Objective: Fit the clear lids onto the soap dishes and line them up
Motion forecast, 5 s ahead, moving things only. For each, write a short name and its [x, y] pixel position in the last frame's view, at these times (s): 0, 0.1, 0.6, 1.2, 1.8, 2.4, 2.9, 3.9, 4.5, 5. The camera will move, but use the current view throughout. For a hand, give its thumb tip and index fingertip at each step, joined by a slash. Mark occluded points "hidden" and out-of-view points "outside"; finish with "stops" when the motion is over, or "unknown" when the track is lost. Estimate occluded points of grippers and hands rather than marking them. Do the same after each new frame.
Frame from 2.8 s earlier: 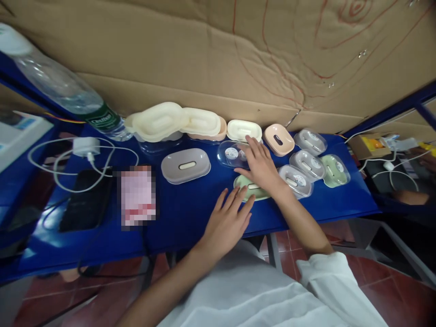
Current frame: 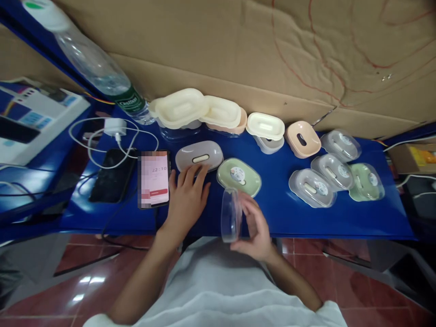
green soap dish: [239, 178] [239, 178] [239, 178] [239, 178] [253, 162] [248, 183] [276, 185] [351, 139] stops
clear lid with sticker: [238, 175] [238, 175] [238, 175] [238, 175] [253, 158] [248, 179] [281, 179] [355, 134] stops
gray soap dish: [200, 157] [198, 165] [222, 199] [225, 204] [355, 196] [348, 167] stops
clear lid with sticker: [232, 215] [236, 203] [223, 195] [225, 199] [357, 193] [352, 163] stops
left hand: [207, 182]/[210, 165] [206, 188]/[210, 174] [214, 216]/[208, 194] [214, 218]/[215, 195] [242, 182]/[253, 164] [239, 197]/[242, 179] [270, 206]/[266, 177] [229, 202]/[236, 196] [229, 202]/[236, 197] [228, 204]/[235, 193]
right hand: [216, 250]/[232, 201] [226, 229]/[245, 189] [230, 216]/[223, 189] [233, 216]/[220, 196] [339, 206]/[369, 189] [304, 193]/[330, 163] [282, 202]/[278, 161] [355, 138]/[361, 124] [296, 151]/[300, 137] [299, 156]/[299, 138]

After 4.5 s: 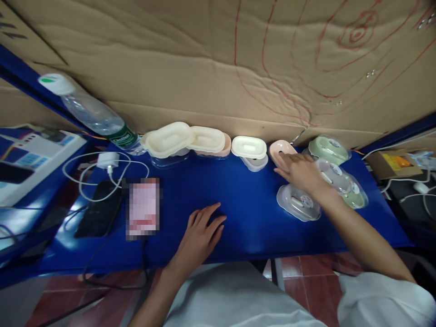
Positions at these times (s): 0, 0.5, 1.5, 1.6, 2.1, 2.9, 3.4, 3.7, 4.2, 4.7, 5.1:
peach soap dish: [282, 154] [286, 153] [191, 207] [188, 207] [212, 206] [208, 212] [208, 208] [204, 215] [203, 219] [212, 225] [206, 230]
cream soap dish tray: [249, 147] [249, 147] [238, 164] [227, 192] hidden hidden hidden hidden hidden hidden hidden
clear lid with sticker: hidden hidden [284, 168] [284, 168] [284, 168] [284, 168] [262, 168] [259, 173] [248, 194] [223, 209] [207, 227]
gray soap dish: [255, 163] [255, 163] [255, 163] [255, 163] [255, 163] [246, 169] [221, 189] stops
left hand: [219, 225]/[225, 218] [217, 227]/[223, 215] [184, 233]/[186, 225] [184, 230]/[185, 221] [207, 225]/[215, 218] [207, 226]/[209, 223] [205, 227]/[208, 222] [197, 236]/[202, 229] [197, 232]/[188, 211] [205, 240]/[191, 209] [207, 244]/[194, 210]
right hand: [279, 168]/[281, 154] [281, 172]/[279, 156] [233, 183]/[232, 178] [222, 206]/[220, 199] [229, 224]/[224, 205] [246, 177]/[259, 156] [249, 176]/[260, 155] [252, 179]/[259, 162] [244, 205]/[240, 181] [224, 227]/[216, 201] [204, 250]/[198, 222]

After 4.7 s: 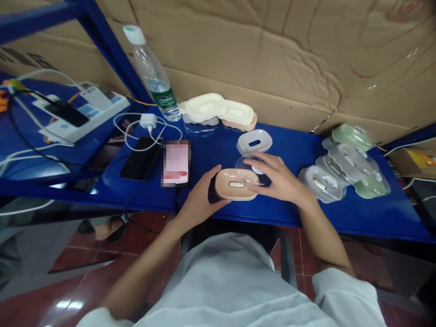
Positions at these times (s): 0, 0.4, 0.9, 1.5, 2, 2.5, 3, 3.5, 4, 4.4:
peach soap dish: [237, 184] [232, 188] [232, 187] [237, 187] [295, 149] [297, 144] [311, 146] stops
clear lid with sticker: [251, 168] [235, 183] [235, 182] [239, 185] [299, 145] [301, 140] [314, 143] stops
gray soap dish: [254, 143] [254, 143] [254, 143] [254, 143] [254, 143] [254, 143] [257, 143] [255, 167] [227, 155] [225, 132]
cream soap dish tray: [237, 113] [237, 113] [237, 113] [237, 113] [237, 113] [237, 113] [237, 113] [237, 113] [235, 114] [270, 142]
left hand: [228, 199]/[220, 168] [230, 202]/[222, 169] [228, 201]/[224, 173] [227, 197]/[226, 174] [221, 192]/[225, 188] [222, 194]/[227, 190] [224, 193]/[227, 185] [235, 178]/[238, 164] [214, 164]/[220, 157] [218, 151]/[223, 147]
right hand: [249, 187]/[243, 164] [228, 205]/[224, 182] [229, 205]/[221, 180] [242, 200]/[234, 178] [288, 153]/[301, 139] [287, 142]/[304, 130] [265, 147]/[259, 133] [248, 155]/[239, 149] [241, 122]/[240, 119] [270, 155]/[269, 152]

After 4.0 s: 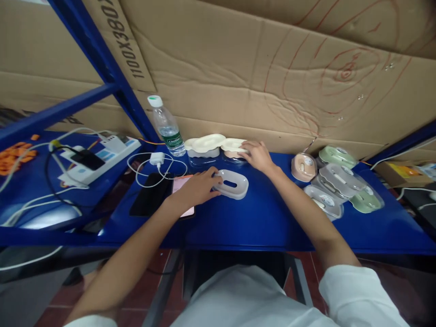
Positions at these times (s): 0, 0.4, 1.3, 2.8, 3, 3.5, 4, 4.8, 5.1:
gray soap dish: [230, 184] [230, 170] [239, 179] [232, 184] [231, 181] [231, 182] [232, 192] [227, 183] [227, 184]
cream soap dish tray: [234, 145] [266, 168] hidden hidden hidden hidden hidden hidden hidden
clear lid with sticker: hidden hidden hidden [237, 161] [237, 161] [244, 162] [241, 169] [228, 180] [229, 181]
left hand: [218, 192]/[223, 184] [222, 180]/[226, 176] [235, 197]/[236, 190] [227, 196]/[229, 194] [226, 193]/[228, 190] [225, 194]/[225, 189] [223, 207]/[232, 177] [225, 198]/[228, 163] [225, 200]/[229, 167]
right hand: [240, 152]/[238, 149] [268, 180]/[267, 176] [252, 188]/[247, 174] [249, 171]/[244, 163] [249, 173]/[245, 164] [247, 172]/[247, 164] [242, 178]/[239, 167] [233, 194]/[224, 181] [233, 195]/[224, 183]

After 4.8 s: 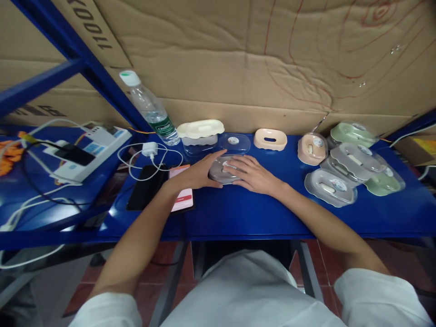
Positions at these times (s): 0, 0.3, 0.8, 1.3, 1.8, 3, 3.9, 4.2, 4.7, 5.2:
gray soap dish: [225, 172] [226, 173] [228, 173] [230, 173] [232, 172] [239, 197] [283, 149] stops
clear lid with sticker: [227, 168] [228, 170] [229, 169] [231, 169] [231, 169] [239, 193] [284, 145] stops
peach soap dish: [270, 139] [270, 139] [270, 139] [270, 139] [270, 139] [270, 139] [233, 168] [234, 172] [237, 170] [247, 167]
cream soap dish tray: [203, 128] [203, 128] [203, 128] [203, 128] [203, 128] [203, 128] [203, 128] [203, 128] [202, 129] [217, 162]
left hand: [225, 188]/[226, 150] [225, 190]/[228, 154] [224, 189]/[230, 152] [227, 188]/[232, 154] [225, 188]/[231, 155] [223, 209]/[240, 174] [221, 187]/[229, 177] [222, 185]/[230, 179] [204, 149]/[201, 131] [212, 164]/[215, 157]
right hand: [233, 184]/[223, 170] [234, 184]/[223, 172] [232, 186]/[221, 173] [233, 184]/[222, 172] [240, 170]/[233, 153] [240, 204]/[231, 182] [254, 182]/[239, 172] [245, 185]/[234, 176] [246, 181]/[234, 173] [245, 177]/[244, 165]

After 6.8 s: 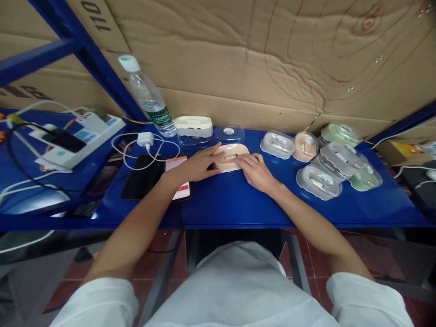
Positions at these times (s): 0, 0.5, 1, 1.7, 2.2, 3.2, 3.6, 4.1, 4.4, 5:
peach soap dish: [231, 157] [231, 160] [230, 167] [233, 171] [234, 168] [236, 157] [236, 156] [236, 158] [235, 157] [229, 162]
clear lid with sticker: [230, 134] [230, 134] [230, 134] [234, 140] [234, 162] [236, 152] [237, 151] [237, 153] [236, 152] [230, 156]
left hand: [220, 172]/[227, 156] [221, 166]/[228, 159] [209, 149]/[217, 141] [232, 154]/[239, 142] [227, 168]/[234, 157] [229, 163]/[232, 152] [231, 167]/[232, 146] [227, 168]/[231, 149] [225, 170]/[228, 146] [193, 194]/[169, 169]
right hand: [244, 168]/[228, 161] [238, 172]/[229, 164] [232, 181]/[228, 174] [232, 185]/[230, 178] [238, 175]/[235, 157] [242, 164]/[240, 146] [242, 163]/[241, 146] [242, 171]/[241, 149] [242, 169]/[240, 150] [239, 171]/[235, 154]

